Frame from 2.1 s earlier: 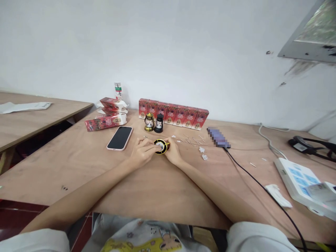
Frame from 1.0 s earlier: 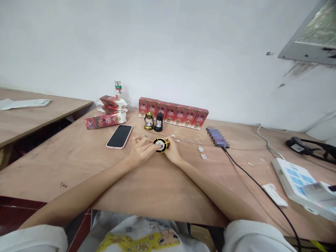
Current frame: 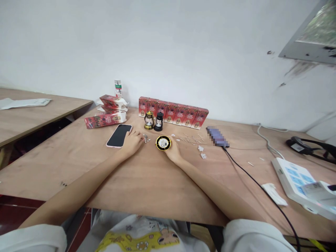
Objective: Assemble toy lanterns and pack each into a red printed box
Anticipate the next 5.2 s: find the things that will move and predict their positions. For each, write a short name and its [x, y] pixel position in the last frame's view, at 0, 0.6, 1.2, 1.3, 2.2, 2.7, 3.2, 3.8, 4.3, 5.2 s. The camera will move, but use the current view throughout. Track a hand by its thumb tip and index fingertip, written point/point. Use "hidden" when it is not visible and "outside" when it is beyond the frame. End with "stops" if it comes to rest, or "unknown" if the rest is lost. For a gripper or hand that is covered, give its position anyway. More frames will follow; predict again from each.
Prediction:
silver button battery: hidden hidden hidden hidden [148, 177] [150, 183] [161, 146] hidden hidden hidden
left hand: [145, 139]/[143, 141] [146, 141]/[144, 142] [151, 138]/[151, 139] [157, 143]/[156, 143] [158, 166]/[156, 165] [151, 185]/[150, 184] [159, 149]/[160, 149] [159, 145]/[158, 146] [161, 144]/[158, 147] [149, 139]/[148, 141]

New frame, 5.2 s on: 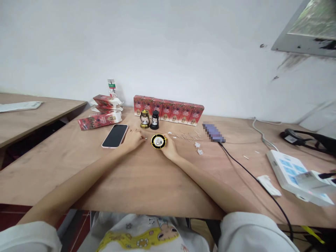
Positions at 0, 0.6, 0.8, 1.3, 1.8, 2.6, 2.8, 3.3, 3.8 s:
gold toy lantern: [159, 141] [159, 141] [160, 142] [159, 142] [158, 143] [148, 143] [148, 145] stops
small white battery cover: [197, 146] [197, 146] [197, 146] [197, 146] [197, 146] hidden hidden hidden [162, 150]
left hand: [146, 138]/[144, 140] [152, 138]/[151, 139] [157, 143]/[157, 143] [156, 147]/[158, 144] [155, 153]/[155, 130] [154, 148]/[149, 140] stops
right hand: [157, 145]/[158, 139] [156, 144]/[158, 139] [155, 144]/[158, 139] [157, 143]/[158, 140] [153, 147]/[155, 138] [186, 144]/[186, 136] [190, 145]/[189, 143] [167, 147]/[163, 147] [163, 152]/[160, 147]

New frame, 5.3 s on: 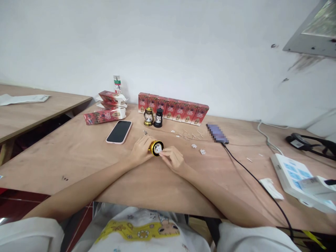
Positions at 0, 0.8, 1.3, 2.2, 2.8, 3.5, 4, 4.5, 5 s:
right hand: [162, 155]/[160, 155] [158, 157]/[157, 151] [157, 157]/[158, 151] [182, 140]/[178, 134] [181, 139]/[176, 137] [166, 149]/[164, 148] [165, 150]/[163, 150] [164, 151]/[162, 145] [162, 155]/[161, 142]

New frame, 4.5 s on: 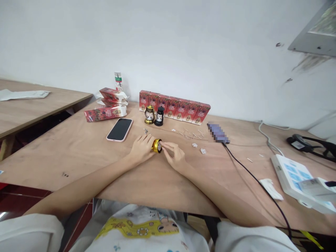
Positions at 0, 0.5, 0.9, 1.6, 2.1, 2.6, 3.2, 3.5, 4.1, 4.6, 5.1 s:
gold toy lantern: [156, 146] [155, 143] [154, 143] [157, 145] [159, 147] [158, 150] [159, 147] [154, 141] [152, 138] stops
left hand: [156, 148]/[154, 142] [156, 147]/[153, 139] [156, 145]/[153, 139] [156, 146]/[154, 141] [157, 148]/[157, 141] [156, 148]/[158, 144] [155, 145]/[158, 141] [157, 145]/[153, 135] stops
right hand: [164, 149]/[163, 143] [162, 154]/[162, 141] [162, 154]/[160, 142] [166, 151]/[163, 138] [166, 148]/[162, 147] [167, 149]/[161, 151] [175, 141]/[174, 138] [196, 133]/[204, 129] [196, 132]/[200, 125] [185, 138]/[185, 130] [184, 134]/[190, 126]

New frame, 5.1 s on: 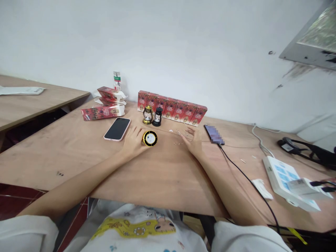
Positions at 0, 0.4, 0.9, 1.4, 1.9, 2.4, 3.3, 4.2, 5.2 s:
left hand: [153, 142]/[149, 134] [153, 142]/[149, 134] [153, 143]/[148, 134] [152, 142]/[148, 135] [152, 140]/[147, 133] [146, 131]/[137, 129] [146, 133]/[145, 133] [150, 133]/[149, 134] [151, 134]/[149, 135]
right hand: [182, 135]/[187, 127] [178, 138]/[181, 132] [178, 141]/[174, 138] [179, 137]/[175, 138] [180, 135]/[180, 131] [157, 157]/[157, 144] [160, 153]/[160, 139] stops

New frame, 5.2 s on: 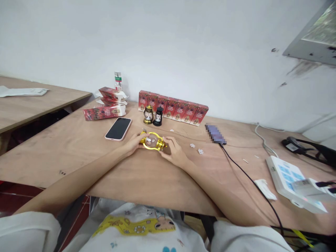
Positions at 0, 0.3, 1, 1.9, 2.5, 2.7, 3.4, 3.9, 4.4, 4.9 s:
gold toy lantern: [152, 141] [153, 141] [153, 141] [155, 138] [158, 139] [159, 140] [148, 131] [161, 142] [173, 137] [173, 136]
left hand: [151, 133]/[150, 134] [151, 133]/[151, 136] [152, 134]/[151, 135] [155, 141]/[149, 135] [158, 150]/[155, 141] [157, 152]/[157, 144] [148, 129]/[149, 132] [161, 153]/[158, 145] [116, 116]/[111, 104] [117, 114]/[109, 105]
right hand: [161, 151]/[161, 138] [162, 150]/[163, 137] [162, 150]/[162, 137] [168, 142]/[169, 133] [163, 154]/[152, 148] [159, 156]/[148, 151] [163, 148]/[159, 138] [159, 151]/[156, 142] [170, 141]/[169, 131] [167, 148]/[164, 143]

